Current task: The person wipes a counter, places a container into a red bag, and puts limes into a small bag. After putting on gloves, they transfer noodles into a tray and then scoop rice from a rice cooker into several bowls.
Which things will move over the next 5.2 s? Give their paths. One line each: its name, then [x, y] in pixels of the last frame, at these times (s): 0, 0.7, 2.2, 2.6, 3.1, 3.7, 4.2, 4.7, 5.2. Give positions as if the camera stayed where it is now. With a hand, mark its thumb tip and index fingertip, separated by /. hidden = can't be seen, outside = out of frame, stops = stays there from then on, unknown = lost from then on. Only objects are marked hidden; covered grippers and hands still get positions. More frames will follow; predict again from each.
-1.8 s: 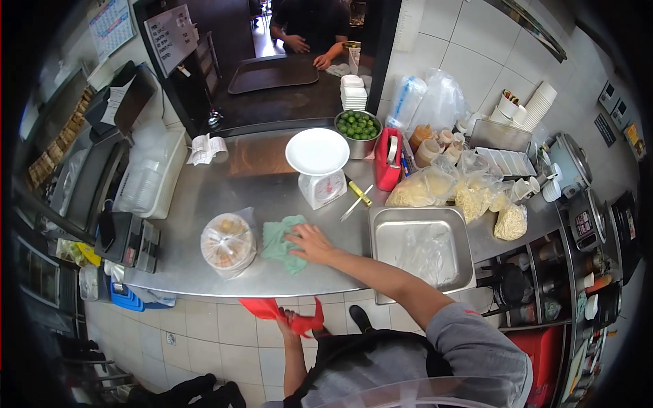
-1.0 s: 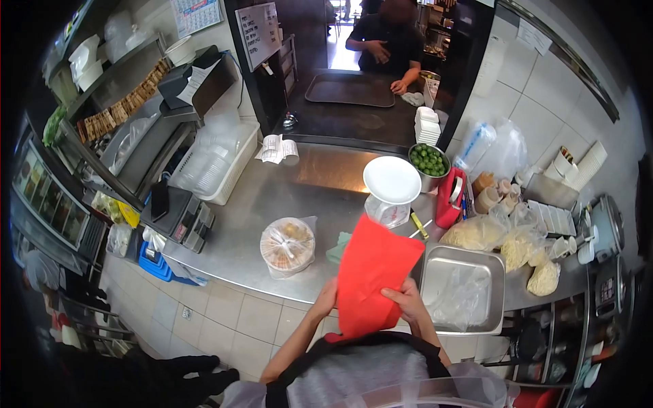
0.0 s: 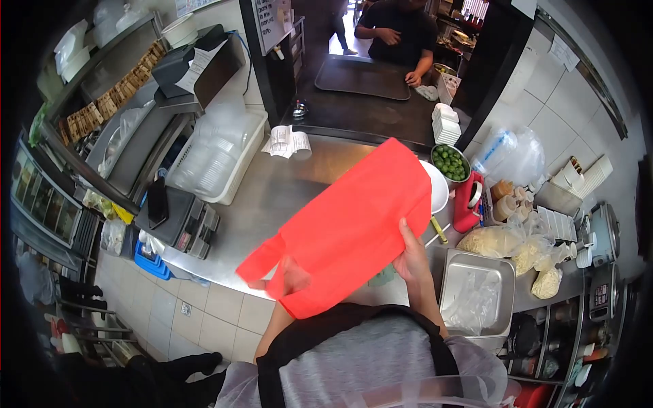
red tote bag: [342, 230] [254, 270] [361, 188] [325, 249] [313, 213] [278, 193] [277, 203] [348, 211] [324, 267]
round food container wrapped in plastic: [312, 260] [312, 260] [312, 260] [312, 260] [312, 260] [312, 260] [314, 260] [297, 233] [313, 238]
left hand: [322, 267]/[325, 249] [270, 247]/[269, 244] [283, 256]/[280, 244] [227, 252]/[234, 235] [229, 225]/[221, 221] [266, 233]/[245, 197] [256, 242]/[241, 205] [298, 269]/[291, 237] [296, 268]/[273, 235]
right hand: [401, 220]/[392, 208] [354, 260]/[347, 244] [430, 212]/[448, 201] [404, 270]/[397, 263] [392, 210]/[393, 188] [334, 259]/[339, 256] [344, 265]/[342, 264] [336, 239]/[324, 236] [340, 242]/[342, 243]

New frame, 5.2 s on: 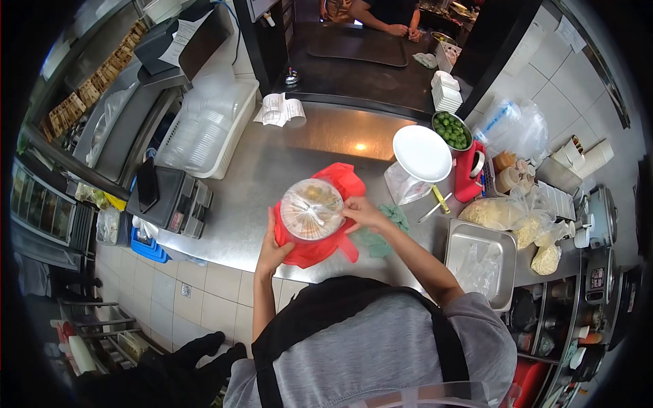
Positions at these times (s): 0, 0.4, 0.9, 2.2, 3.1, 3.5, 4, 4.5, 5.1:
red tote bag: [324, 240] [310, 242] [313, 253] [328, 220] [320, 201] [288, 187] stops
small clear plastic bag: hidden hidden hidden hidden hidden hidden [521, 113] [505, 68] [434, 108]
left hand: [295, 242]/[269, 208] [266, 217]/[264, 219] [285, 226]/[262, 205] [293, 258]/[295, 247] [299, 243]/[298, 230] [338, 240]/[340, 232] [408, 226]/[414, 221] [437, 152]/[452, 144] [433, 127]/[415, 104]
right hand: [340, 212]/[342, 213] [334, 169]/[337, 169] [342, 189]/[332, 170] [332, 143]/[320, 136] [403, 80]/[404, 62] [509, 106]/[511, 101] [517, 104]/[517, 104] [508, 48]/[510, 46] [443, 72]/[444, 74]

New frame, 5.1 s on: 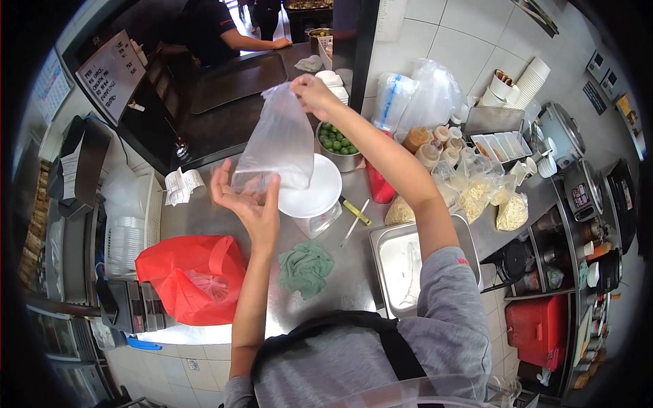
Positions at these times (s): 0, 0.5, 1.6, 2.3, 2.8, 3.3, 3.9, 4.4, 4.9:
small clear plastic bag: [278, 143] [242, 255] [253, 301] [278, 271] [243, 300] [243, 328] [240, 279] [272, 280] [264, 306]
handful of small green limes: hidden hidden hidden [311, 310] hidden hidden hidden [264, 342] [245, 326]
left hand: [265, 178]/[231, 167] [204, 255]/[187, 264] [250, 303]/[234, 279] [290, 301]/[282, 269] [257, 318]/[248, 290] [289, 338]/[278, 308] [267, 325]/[272, 328] [264, 319]/[273, 337] [239, 304]/[255, 308]
right hand: [288, 87]/[291, 88] [342, 148]/[341, 139] [329, 129]/[329, 121] [303, 294]/[293, 304] [261, 323]/[260, 308] [244, 343]/[220, 332] [277, 317]/[259, 288] [298, 256]/[287, 234] [289, 314]/[277, 315]

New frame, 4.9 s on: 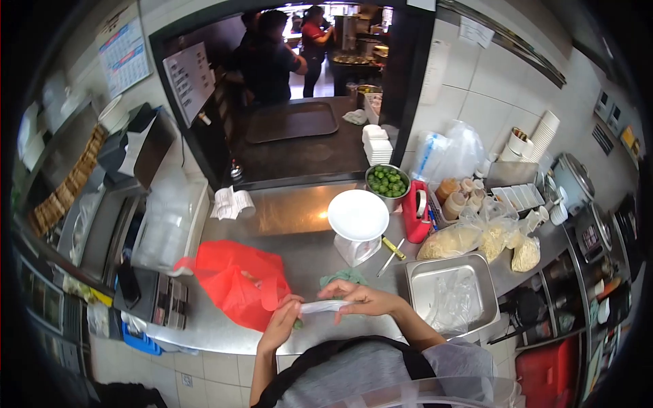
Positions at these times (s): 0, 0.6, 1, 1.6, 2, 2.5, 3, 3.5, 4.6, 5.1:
red tote bag: [240, 283] [240, 283] [240, 283] [240, 283] [240, 283] [240, 283] [240, 283] [240, 283] [247, 287] [261, 272]
small clear plastic bag: [320, 306] [318, 307] [328, 319] [315, 267] [320, 267] [311, 283] [328, 321] [318, 318] hidden hidden
handful of small green limes: [298, 323] [324, 313] [330, 337] [322, 326] [317, 318] [311, 309] [330, 326] [308, 328] hidden hidden
left hand: [296, 302]/[307, 311] [312, 310]/[310, 303] [327, 335]/[326, 329] [302, 289]/[301, 282] [306, 290]/[310, 286] [305, 293]/[313, 292] [330, 314]/[330, 311] [324, 340]/[316, 325] [218, 327]/[199, 290] [230, 286]/[213, 262]
right hand: [346, 311]/[333, 313] [320, 333]/[317, 337] [332, 307]/[337, 310] [310, 299]/[306, 285] [312, 294]/[313, 279] [315, 296]/[316, 285] [331, 313]/[330, 307] [340, 305]/[336, 301] [343, 115]/[343, 83] [464, 42]/[474, 34]

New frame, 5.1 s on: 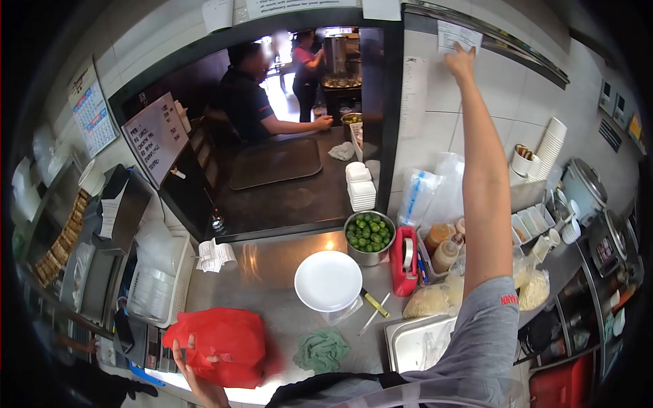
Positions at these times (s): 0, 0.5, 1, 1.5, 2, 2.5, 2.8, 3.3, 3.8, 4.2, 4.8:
red tote bag: [219, 346] [212, 349] [208, 356] [218, 336] [225, 333] [241, 204] [276, 180] [287, 130] stops
white paper order slip: [464, 40] [301, 77] [208, 346] hidden hidden hidden hidden hidden hidden hidden hidden
left hand: [183, 365]/[173, 339] [171, 375]/[169, 348] [181, 380]/[166, 367] [185, 313]/[171, 301] [182, 296]/[177, 274] [213, 139]/[214, 143] [254, 128]/[259, 133] [340, 296]/[350, 286] [448, 386]/[455, 373] [481, 388]/[485, 381] [498, 373]/[501, 368]
right hand: [445, 54]/[457, 41] [292, 132]/[295, 93] [246, 355]/[236, 337] [211, 352]/[203, 330] [306, 387]/[306, 378] [333, 388]/[334, 382] [347, 397]/[349, 393] [390, 407]/[391, 403] outside/[462, 401] [476, 360]/[471, 347] [514, 333]/[488, 323]

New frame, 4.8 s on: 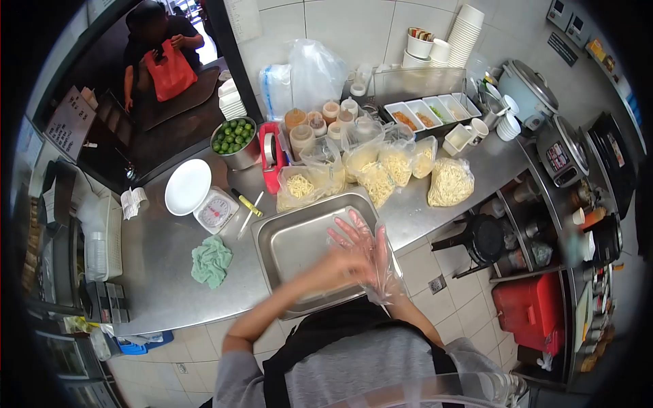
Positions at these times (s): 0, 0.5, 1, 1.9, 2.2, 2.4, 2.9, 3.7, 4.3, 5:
clear bag of yellow noodles: [450, 183] [450, 183] [450, 183] [450, 183] [450, 183] [450, 183] [450, 183] [450, 183] [443, 183] [464, 212]
left hand: [366, 279]/[370, 272] [272, 77]/[275, 66] [277, 64]/[278, 65] [266, 61]/[266, 59] [268, 45]/[266, 43] [254, 29]/[252, 28] [249, 3]/[256, 4] [316, 193]/[299, 168] [361, 244]/[344, 219] [272, 299]/[246, 272]
right hand: [386, 225]/[351, 212] [421, 233]/[395, 227] [437, 227]/[417, 223] unknown

